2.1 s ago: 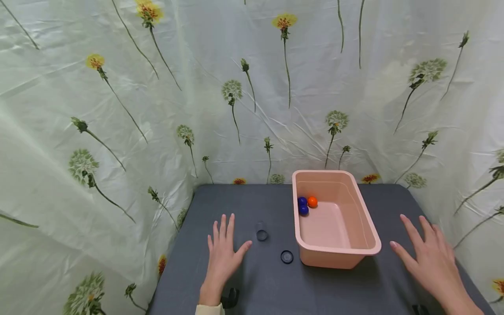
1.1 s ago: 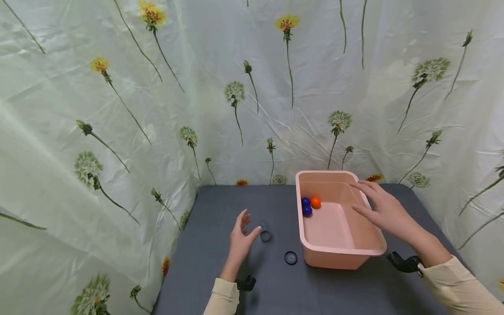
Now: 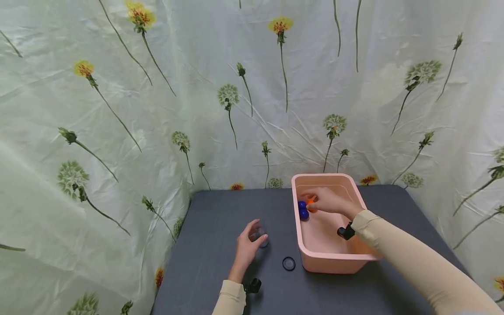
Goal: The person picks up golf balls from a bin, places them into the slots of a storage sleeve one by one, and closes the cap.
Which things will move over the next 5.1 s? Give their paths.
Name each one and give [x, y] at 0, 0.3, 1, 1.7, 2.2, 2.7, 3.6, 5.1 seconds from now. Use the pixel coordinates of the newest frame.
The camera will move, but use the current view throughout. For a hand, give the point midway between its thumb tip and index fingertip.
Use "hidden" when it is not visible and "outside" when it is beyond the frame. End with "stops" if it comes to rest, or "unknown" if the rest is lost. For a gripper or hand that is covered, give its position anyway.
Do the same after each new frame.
blue golf ball: [304, 214] [304, 214] [304, 215] [308, 218] [312, 216] [315, 211] [305, 223] [268, 253]
clear plastic storage sleeve: [261, 237] [261, 237] [261, 236] [262, 237] [259, 235] [263, 232] [277, 238] [280, 241]
left hand: [261, 229] [262, 230] [262, 231] [263, 231] [264, 230] [267, 230] [279, 238] [283, 243]
right hand: [302, 203] [303, 207] [302, 217] [306, 224] [309, 222] [311, 216] [300, 227] [293, 234]

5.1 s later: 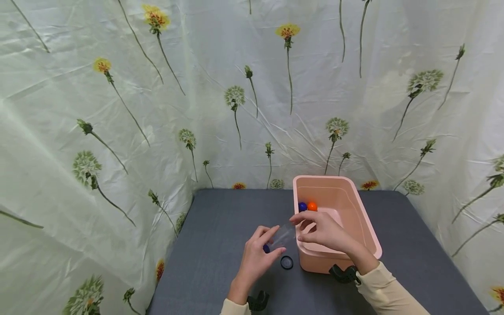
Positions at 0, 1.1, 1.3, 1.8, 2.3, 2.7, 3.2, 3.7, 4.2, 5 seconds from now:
orange golf ball: [312, 207] [312, 207] [312, 207] [312, 206] [316, 214] [317, 213] [317, 212] [318, 212] [318, 210] [301, 230]
clear plastic storage sleeve: [279, 238] [274, 235] [273, 235] [269, 234] [269, 235] [271, 235] [275, 237] [275, 238] [275, 238] [278, 243]
left hand: [282, 240] [276, 235] [275, 234] [271, 235] [271, 236] [273, 236] [277, 238] [277, 238] [276, 238] [281, 243]
right hand: [292, 232] [305, 198] [306, 198] [312, 208] [314, 218] [315, 217] [314, 216] [314, 217] [313, 215] [296, 234]

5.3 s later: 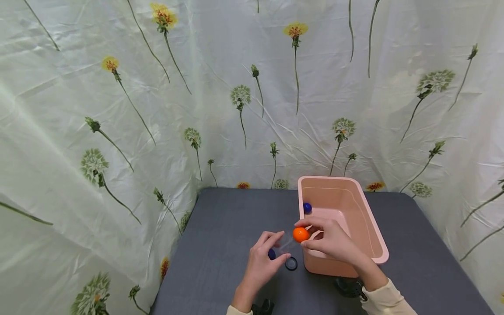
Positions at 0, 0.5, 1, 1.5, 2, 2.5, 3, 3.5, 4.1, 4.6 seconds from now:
orange golf ball: [301, 234] [299, 235] [286, 244] [279, 248] [278, 248] [277, 246] [274, 246] stops
blue golf ball: [307, 208] [307, 208] [307, 208] [307, 208] [307, 208] [307, 208] [307, 208] [307, 208] [308, 213] [311, 217]
right hand: [296, 237] [294, 239] [295, 239] [296, 235] [305, 220] [311, 201] [308, 198] [306, 205] [308, 213] [310, 220]

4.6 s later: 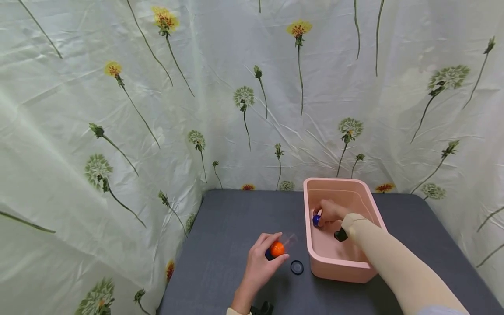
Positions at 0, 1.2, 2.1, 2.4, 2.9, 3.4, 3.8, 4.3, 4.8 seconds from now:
blue golf ball: [317, 220] [323, 219] [329, 220] [327, 223] [321, 230] [311, 238] [306, 242] [299, 245] [285, 251]
right hand: [316, 223] [318, 220] [323, 223] [323, 224] [317, 231] [307, 239] [301, 242] [296, 243] [295, 246]

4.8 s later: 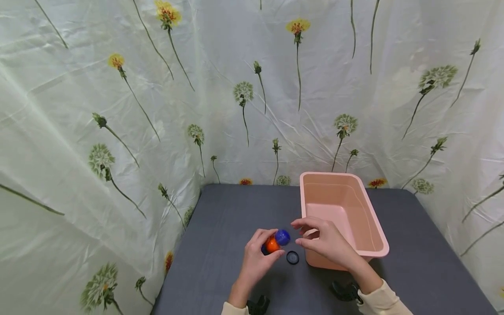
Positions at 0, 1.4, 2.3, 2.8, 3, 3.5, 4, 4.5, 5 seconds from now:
orange golf ball: [272, 245] [254, 249] [258, 249] [260, 252] [260, 252] [260, 255] [261, 256] [265, 258] [265, 259]
blue golf ball: [283, 237] [262, 239] [265, 241] [268, 243] [269, 243] [269, 247] [271, 249] [274, 252] [276, 254]
clear plastic storage sleeve: [276, 242] [256, 247] [259, 248] [261, 249] [263, 249] [263, 252] [264, 253] [267, 256] [269, 258]
black round cap: [292, 257] [292, 258] [285, 271] [283, 265] [282, 259] [284, 250] [282, 247] [284, 249] [285, 252]
left hand: [281, 244] [260, 247] [264, 247] [266, 249] [267, 250] [266, 253] [269, 254] [273, 258] [274, 261]
right hand: [292, 234] [285, 261] [280, 273] [277, 267] [277, 261] [278, 252] [277, 249] [277, 251] [278, 254]

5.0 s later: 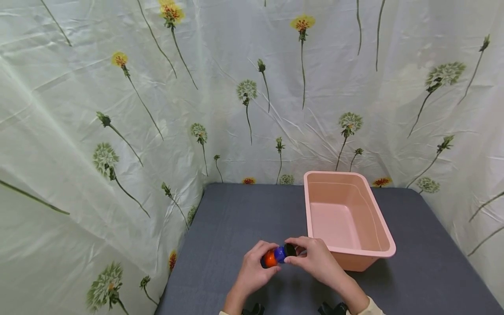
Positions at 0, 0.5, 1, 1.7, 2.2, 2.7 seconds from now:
orange golf ball: [270, 259] [271, 260] [269, 259] [274, 257] [275, 248] [271, 242]
blue golf ball: [280, 254] [281, 255] [279, 253] [281, 251] [280, 243] [273, 236]
clear plastic storage sleeve: [273, 257] [274, 258] [272, 257] [276, 255] [276, 246] [272, 240]
black round cap: [290, 251] [290, 253] [288, 251] [288, 247] [284, 238] [274, 230]
left hand: [279, 260] [279, 261] [278, 259] [282, 257] [282, 247] [276, 238]
right hand: [282, 253] [282, 256] [280, 253] [283, 249] [292, 244] [311, 247]

